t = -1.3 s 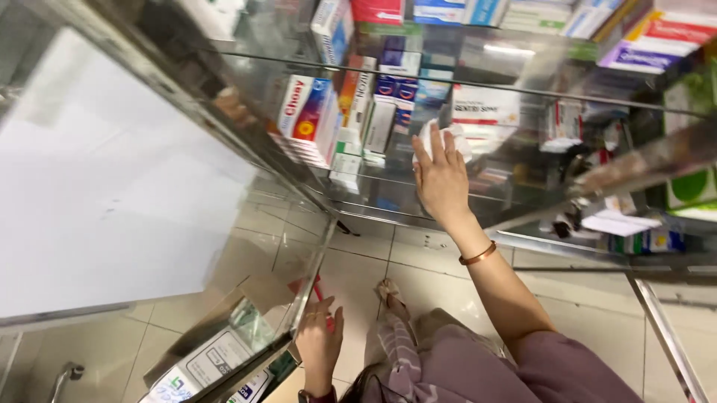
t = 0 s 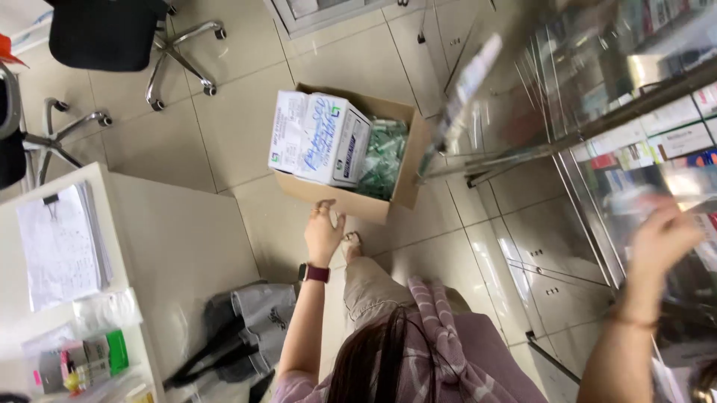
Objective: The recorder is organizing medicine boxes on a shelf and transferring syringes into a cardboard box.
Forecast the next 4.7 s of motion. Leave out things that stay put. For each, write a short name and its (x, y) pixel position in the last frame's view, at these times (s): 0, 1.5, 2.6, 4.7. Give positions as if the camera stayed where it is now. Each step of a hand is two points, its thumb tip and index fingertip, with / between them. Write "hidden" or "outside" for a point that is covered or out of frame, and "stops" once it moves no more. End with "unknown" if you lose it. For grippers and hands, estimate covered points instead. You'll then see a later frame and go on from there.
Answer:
white tissue: (636, 204) (567, 324) outside (462, 334)
steel-framed glass cabinet door: (482, 95) (628, 241) (605, 302) (698, 300)
left hand: (344, 215)/(336, 202) (355, 206)/(360, 185) (354, 213)/(360, 196) (572, 315)/(577, 275)
right hand: (661, 206)/(643, 205) (565, 322)/(613, 323) (407, 394)/(415, 402) (450, 344)/(460, 334)

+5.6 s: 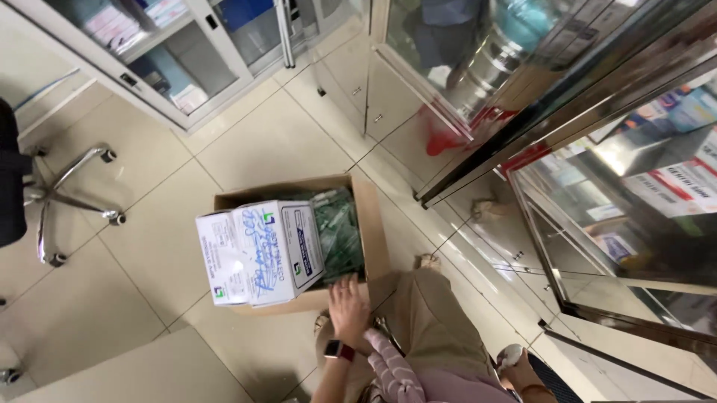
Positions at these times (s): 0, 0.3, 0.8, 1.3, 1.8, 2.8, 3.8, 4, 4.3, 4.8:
white tissue: (509, 356) (432, 329) (420, 326) (444, 351) (452, 345) (472, 332) (496, 375) (492, 376) (486, 380) (494, 383)
large brown cardboard box: (300, 244) (300, 239) (326, 274) (343, 303) (338, 313) stops
white box with blue handwriting: (278, 251) (283, 247) (314, 294) (335, 331) (360, 336) (372, 327) (447, 317) (442, 319) (440, 321) (449, 323)
white MPV syringe box: (222, 257) (226, 258) (263, 314) (284, 335) (290, 335) stops
left hand: (370, 303)/(356, 273) (348, 290)/(351, 281) (393, 318)/(394, 314) (410, 363)/(411, 351) (384, 376)/(361, 363) (357, 366)/(338, 345) (354, 299)/(336, 303) (366, 298)/(342, 287) (366, 293)/(362, 289) (431, 362)/(422, 344)
right hand: (496, 353)/(499, 354) (416, 301)/(425, 286) (403, 300)/(414, 279) (422, 322)/(434, 302) (355, 365)/(372, 309) (447, 313)/(433, 294) (485, 319)/(488, 320) (475, 321)/(481, 323) (469, 328)/(478, 335) (472, 333)/(476, 326)

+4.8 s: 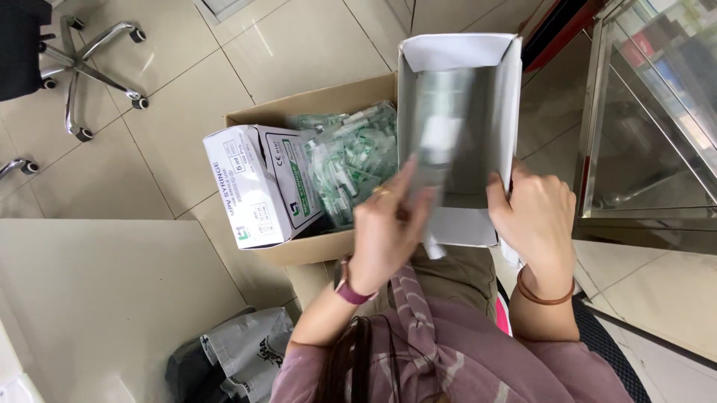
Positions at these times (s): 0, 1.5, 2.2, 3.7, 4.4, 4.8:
white tissue: (510, 254) (530, 198) (513, 259) (493, 261) (532, 283) (526, 280)
large brown cardboard box: (323, 166) (348, 197) (326, 168) (339, 210) (333, 201) (333, 201)
white box with blue handwriting: (457, 140) (461, 116) (456, 149) (424, 164) (473, 171) (470, 167)
white MPV syringe box: (260, 185) (286, 216) (261, 186) (263, 209) stops
wrapped syringe: (437, 140) (445, 143) (436, 181) (417, 197) (453, 202) (451, 200)
left hand: (416, 196)/(406, 161) (326, 387)/(323, 389) (357, 240)/(361, 235) (293, 300)/(284, 301) (354, 179)/(330, 165) (337, 189)/(324, 162)
right hand: (493, 175)/(501, 172) (496, 133)/(510, 154) (489, 183)/(500, 186) (460, 192)/(473, 192) (515, 207)/(520, 209) (503, 203)/(515, 212)

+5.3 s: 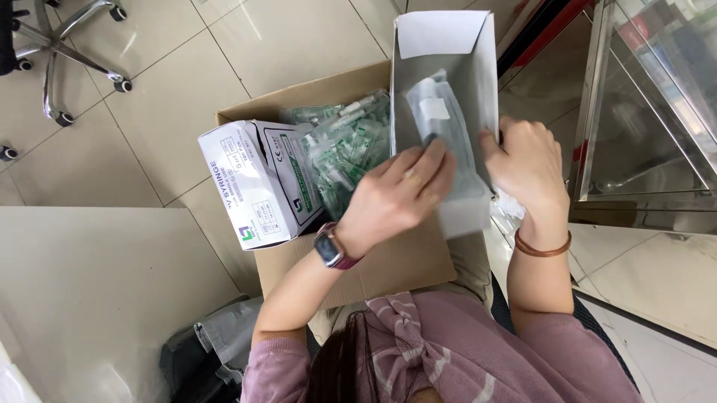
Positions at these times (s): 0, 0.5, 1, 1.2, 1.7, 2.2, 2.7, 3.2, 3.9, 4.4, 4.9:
white tissue: (507, 206) (510, 217) (509, 228) (513, 228) (531, 268) (534, 265) (531, 261) stops
white box with blue handwriting: (444, 121) (449, 112) (451, 120) (456, 119) (467, 159) (471, 154) (467, 155) (463, 154) (457, 152) (462, 154) (464, 156)
wrapped syringe: (437, 118) (418, 121) (419, 123) (421, 125) hidden hidden hidden hidden hidden hidden hidden
wrapped syringe: hidden hidden hidden (352, 126) (453, 138) (453, 154) (452, 159) hidden hidden hidden hidden
wrapped syringe: hidden hidden hidden hidden hidden hidden hidden (444, 147) (428, 161) stops
wrapped syringe: hidden hidden hidden hidden hidden hidden hidden hidden hidden (347, 127) (466, 145)
left hand: (422, 176)/(444, 152) (356, 161)/(342, 144) (347, 171)/(349, 169) (336, 143)/(335, 137) (452, 220)/(443, 205) (350, 142)/(333, 131) (327, 145)/(314, 117) (454, 113)/(445, 66) (366, 153)/(347, 141) (363, 147)/(344, 133) (471, 151)/(428, 77)
right hand: (485, 136)/(497, 146) (489, 143)/(501, 152) (488, 152)/(496, 151) (493, 152)/(500, 151) (510, 188)/(519, 192) (511, 189)/(517, 189) (508, 185)/(515, 181) (503, 184)/(510, 185) (498, 180)/(511, 185) (501, 180)/(515, 187) (504, 183)/(508, 181)

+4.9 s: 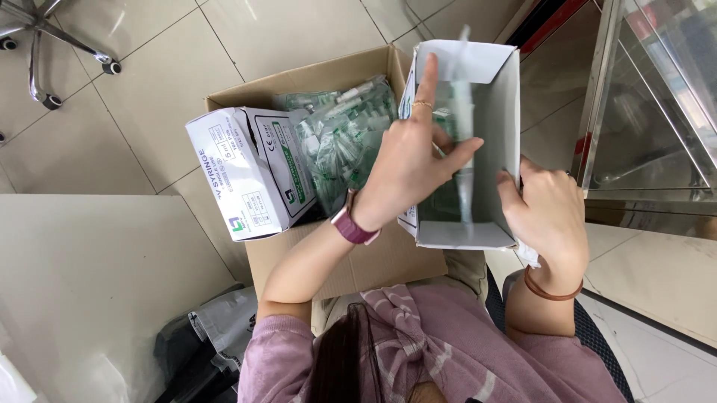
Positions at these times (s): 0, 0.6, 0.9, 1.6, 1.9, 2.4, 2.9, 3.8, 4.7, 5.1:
white tissue: (527, 254) (526, 247) (525, 249) (528, 249) (526, 249) outside hidden hidden hidden hidden
white box with blue handwriting: (462, 146) (458, 138) (461, 142) (462, 140) (460, 142) (477, 144) (469, 142) (438, 137) (459, 164) (463, 158)
wrapped syringe: (464, 134) (447, 141) (450, 143) hidden hidden hidden hidden hidden hidden hidden
wrapped syringe: hidden hidden (340, 96) (459, 129) hidden hidden hidden hidden hidden hidden
wrapped syringe: hidden hidden hidden hidden hidden hidden hidden (308, 128) (343, 105) (449, 175)
left hand: (470, 140)/(426, 59) (362, 166)/(357, 154) (338, 95)/(312, 83) (461, 121)/(430, 38) (469, 261)/(465, 198) (451, 249)/(454, 234) (435, 244)/(443, 233) (326, 142)/(318, 138) (341, 105)/(337, 104) (383, 75)/(358, 42)
right hand: (503, 175)/(507, 172) (500, 167)/(509, 167) (501, 170)/(510, 172) (501, 169)/(513, 176) (515, 166)/(520, 168) outside unknown

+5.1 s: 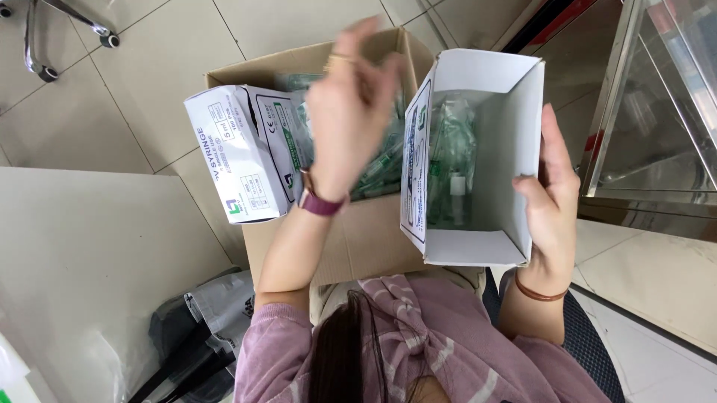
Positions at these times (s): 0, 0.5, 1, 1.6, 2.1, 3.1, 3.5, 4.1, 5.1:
wrapped syringe: hidden hidden (315, 128) (444, 148) hidden hidden hidden hidden hidden
wrapped syringe: hidden hidden hidden hidden hidden (355, 106) (471, 127) (477, 180) (471, 180)
left hand: (396, 68)/(372, 32) (327, 137)/(321, 129) (345, 142)/(316, 127) (416, 217)/(421, 208) (453, 200)/(453, 178) (357, 114)/(342, 106) (425, 188)/(415, 150) (391, 126)/(389, 123) (327, 89)/(346, 83)
right hand: (519, 185)/(542, 111) (509, 184)/(505, 122) (510, 184)/(493, 132) (515, 187)/(495, 137) (517, 183)/(500, 135) stops

